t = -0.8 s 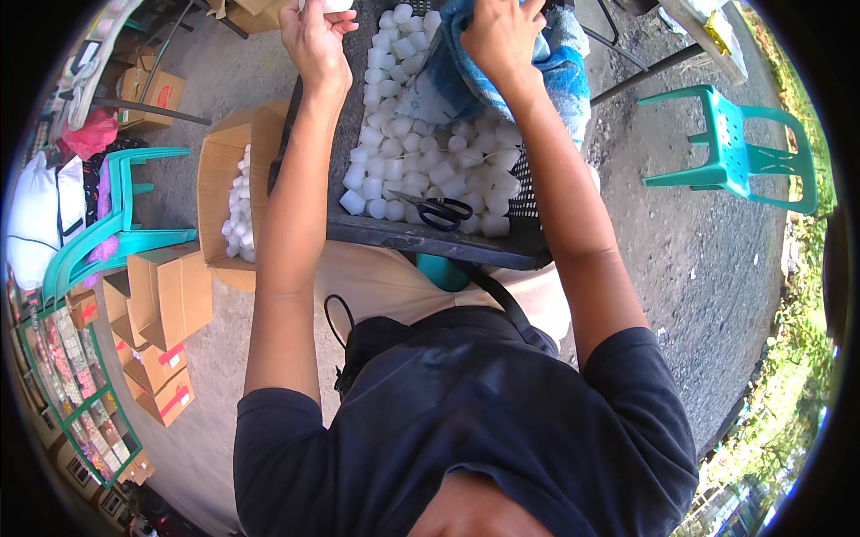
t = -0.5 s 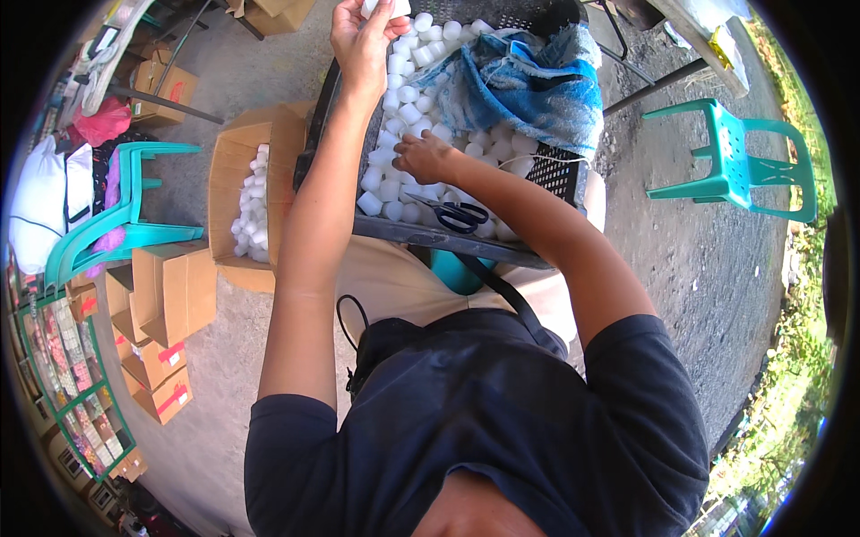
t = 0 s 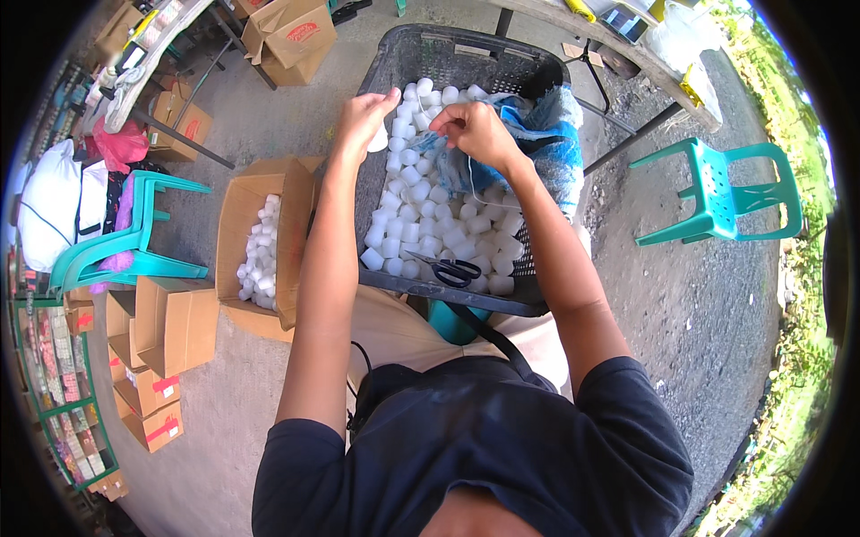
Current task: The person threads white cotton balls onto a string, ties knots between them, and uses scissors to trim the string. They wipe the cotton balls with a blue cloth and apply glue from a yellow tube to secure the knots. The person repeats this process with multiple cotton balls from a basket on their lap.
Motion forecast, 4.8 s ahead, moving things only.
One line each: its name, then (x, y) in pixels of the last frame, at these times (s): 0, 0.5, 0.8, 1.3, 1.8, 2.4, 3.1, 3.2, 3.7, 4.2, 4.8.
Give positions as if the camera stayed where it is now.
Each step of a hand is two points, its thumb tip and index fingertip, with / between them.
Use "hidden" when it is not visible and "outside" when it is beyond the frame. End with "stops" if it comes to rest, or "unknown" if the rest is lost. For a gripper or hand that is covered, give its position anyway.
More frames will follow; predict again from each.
small white cylindrical piece: (378, 138) (391, 129) (398, 128) (406, 100) (412, 94) (411, 89) (430, 110) stops
white string: (473, 188) (467, 190) (472, 178) (484, 177) (474, 192) (479, 191) (459, 187) (453, 211) (446, 211) (448, 202) (449, 196)
left hand: (397, 84)/(397, 98) (407, 85)/(408, 85) (408, 86)/(415, 86) (382, 81)/(409, 88) (387, 77)/(411, 85) (394, 77)/(406, 81) (433, 101)/(439, 85) (438, 111)/(445, 96) (431, 95)/(438, 95) (433, 98)/(434, 98) (435, 91)/(430, 92)
right hand: (453, 134)/(434, 127) (431, 116)/(434, 107) (440, 107)/(439, 103) (448, 99)/(449, 94) (441, 107)/(448, 102) (442, 102)/(449, 98) (456, 97)/(455, 84) (458, 97)/(453, 91) (450, 104)/(453, 100) (450, 103)/(450, 96) (441, 97)/(443, 92)

